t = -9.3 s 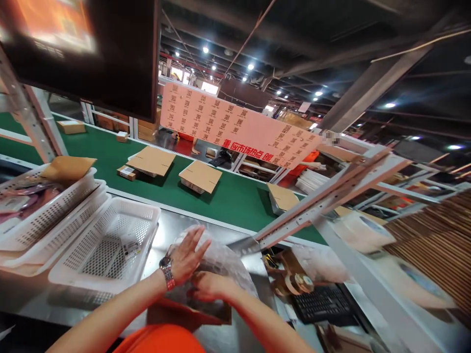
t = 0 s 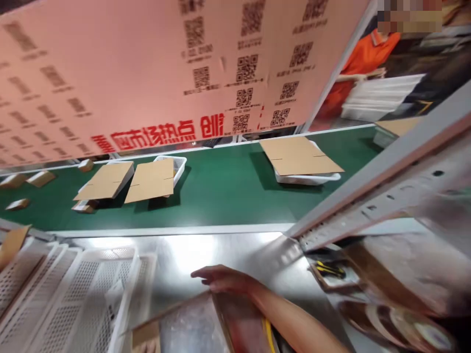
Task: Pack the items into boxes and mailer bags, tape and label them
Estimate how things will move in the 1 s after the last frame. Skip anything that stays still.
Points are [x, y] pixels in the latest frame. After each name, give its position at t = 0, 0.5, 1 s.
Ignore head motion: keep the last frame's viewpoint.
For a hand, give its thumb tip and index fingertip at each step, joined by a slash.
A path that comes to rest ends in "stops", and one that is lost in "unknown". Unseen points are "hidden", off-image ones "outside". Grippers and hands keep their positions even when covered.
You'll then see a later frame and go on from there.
brown cardboard box: [199, 329] outside outside
clear bubble wrap bundle: [191, 329] outside outside
right hand: [209, 302]/[191, 277] [214, 350]/[207, 308] outside/[196, 326]

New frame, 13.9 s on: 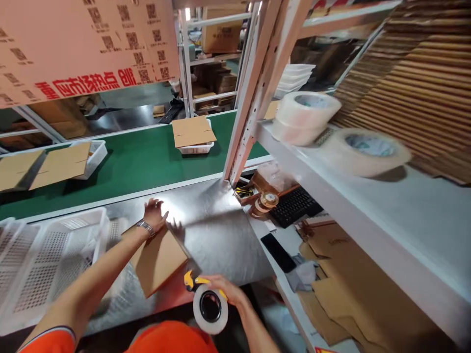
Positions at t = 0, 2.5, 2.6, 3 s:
yellow tape dispenser with tape roll: [207, 301] [195, 264] [195, 261] [194, 250]
left hand: [166, 216]/[164, 207] [132, 234]/[130, 245] unknown
right hand: [208, 287]/[199, 281] [203, 278]/[196, 257] [201, 276]/[196, 256] [195, 256]/[196, 239]

